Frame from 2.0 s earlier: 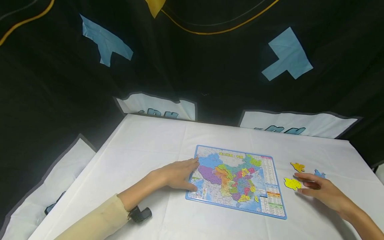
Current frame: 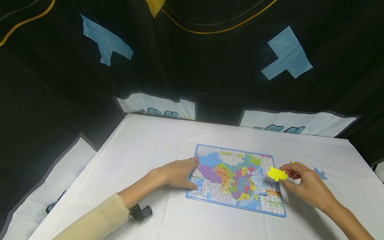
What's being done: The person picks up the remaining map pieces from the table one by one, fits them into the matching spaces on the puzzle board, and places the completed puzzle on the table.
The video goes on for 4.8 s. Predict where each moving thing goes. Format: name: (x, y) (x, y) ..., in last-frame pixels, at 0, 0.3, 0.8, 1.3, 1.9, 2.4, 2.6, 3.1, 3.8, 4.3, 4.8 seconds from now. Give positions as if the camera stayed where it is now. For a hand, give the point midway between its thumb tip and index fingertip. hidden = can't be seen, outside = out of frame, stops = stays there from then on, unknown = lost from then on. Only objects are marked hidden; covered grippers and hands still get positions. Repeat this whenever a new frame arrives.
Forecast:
yellow map puzzle piece: (277, 174) (272, 173) (262, 170) (245, 167) (225, 167) (221, 171) stops
right hand: (275, 175) (270, 174) (261, 171) (244, 168) (223, 169) (218, 171) (217, 172) (217, 172) (217, 172) (215, 172) (213, 171)

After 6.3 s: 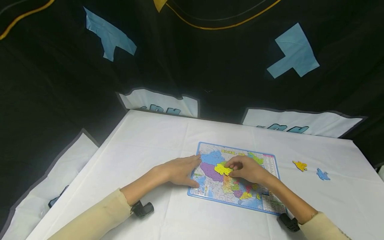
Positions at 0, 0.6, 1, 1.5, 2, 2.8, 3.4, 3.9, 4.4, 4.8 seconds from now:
right hand: (222, 170) (220, 170) (219, 170) (220, 170) (227, 163) (274, 156) (314, 157) (323, 170) (320, 173) (319, 174)

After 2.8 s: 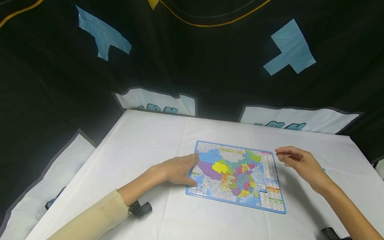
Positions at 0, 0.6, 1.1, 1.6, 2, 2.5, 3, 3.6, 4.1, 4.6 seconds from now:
blue map puzzle piece: (320, 171) (320, 171) (320, 171) (321, 171) (319, 172) (320, 172) (313, 167) (274, 166) (240, 180) (226, 187)
right hand: (272, 153) (311, 154) (321, 166) (318, 170) (317, 171) (319, 172) (312, 168) (272, 166) (239, 180) (224, 187)

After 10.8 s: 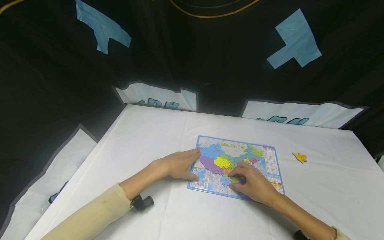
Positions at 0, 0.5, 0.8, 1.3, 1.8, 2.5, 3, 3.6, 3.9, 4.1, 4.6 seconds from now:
orange map puzzle piece: (300, 157) (300, 157) (300, 157) (300, 157) (300, 157) (300, 157) (300, 157) (300, 158) (300, 159) (293, 156) (258, 160)
right hand: (224, 181) (224, 179) (224, 179) (225, 179) (228, 176) (277, 151) (299, 155) (298, 160) (298, 161) (290, 159) (255, 162)

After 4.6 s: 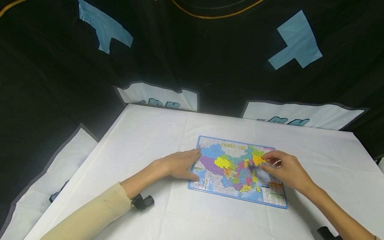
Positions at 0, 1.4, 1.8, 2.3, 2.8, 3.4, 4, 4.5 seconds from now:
orange map puzzle piece: (259, 160) (229, 172) stops
right hand: (256, 163) (227, 175) stops

